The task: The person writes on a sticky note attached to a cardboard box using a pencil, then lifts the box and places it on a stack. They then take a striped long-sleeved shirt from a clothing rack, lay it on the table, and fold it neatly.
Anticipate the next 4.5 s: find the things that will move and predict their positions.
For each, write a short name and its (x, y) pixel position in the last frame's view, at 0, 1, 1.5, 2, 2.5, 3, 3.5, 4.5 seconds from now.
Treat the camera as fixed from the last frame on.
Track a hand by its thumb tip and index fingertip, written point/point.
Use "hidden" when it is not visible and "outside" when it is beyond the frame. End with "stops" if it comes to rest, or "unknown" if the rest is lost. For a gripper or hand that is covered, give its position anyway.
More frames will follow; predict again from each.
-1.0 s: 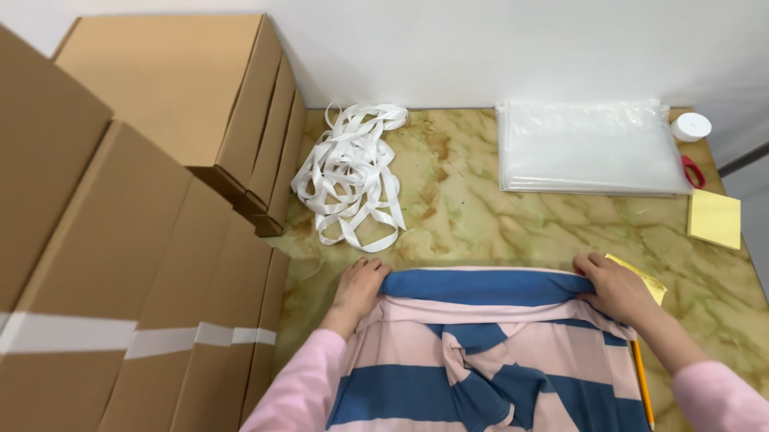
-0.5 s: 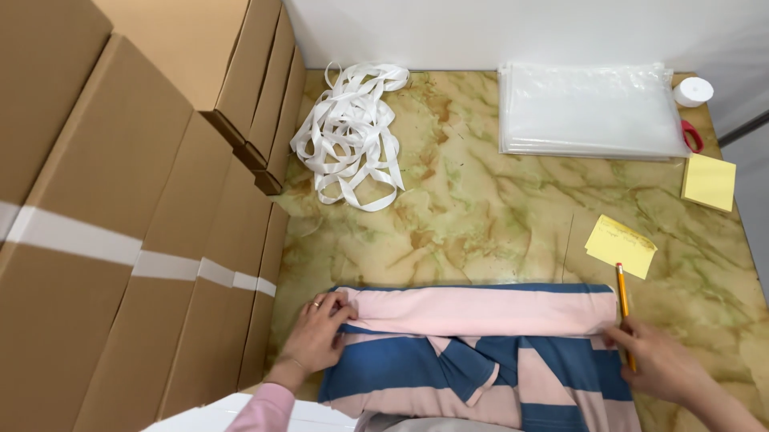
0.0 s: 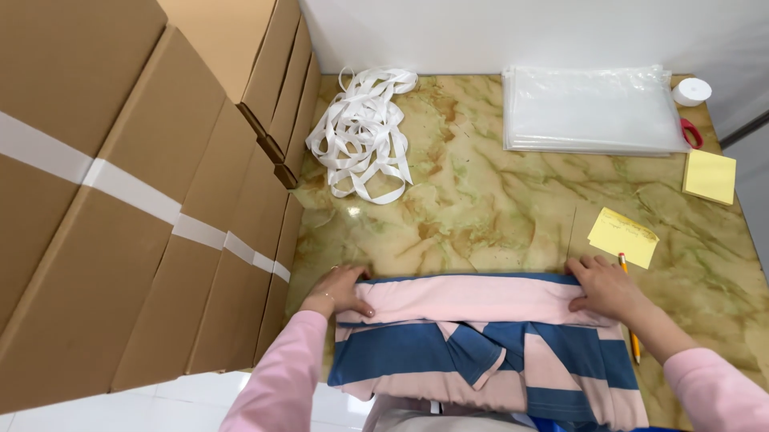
pink and blue striped shirt: (481, 336) (468, 342) (462, 319) (464, 328) (458, 322) (460, 331) (442, 326) (514, 323)
left hand: (370, 318)/(368, 280) (366, 313)/(359, 279) (335, 287)/(336, 280) (352, 293)/(348, 264) (308, 331)/(342, 311) (339, 324)/(318, 333) (341, 310)/(323, 286) (471, 345)/(480, 282)
right hand: (571, 310)/(571, 276) (565, 331)/(556, 287) (586, 304)/(576, 289) (563, 326)/(565, 274) (590, 331)/(580, 318) (571, 353)/(581, 323) (465, 371)/(459, 336) (547, 333)/(548, 333)

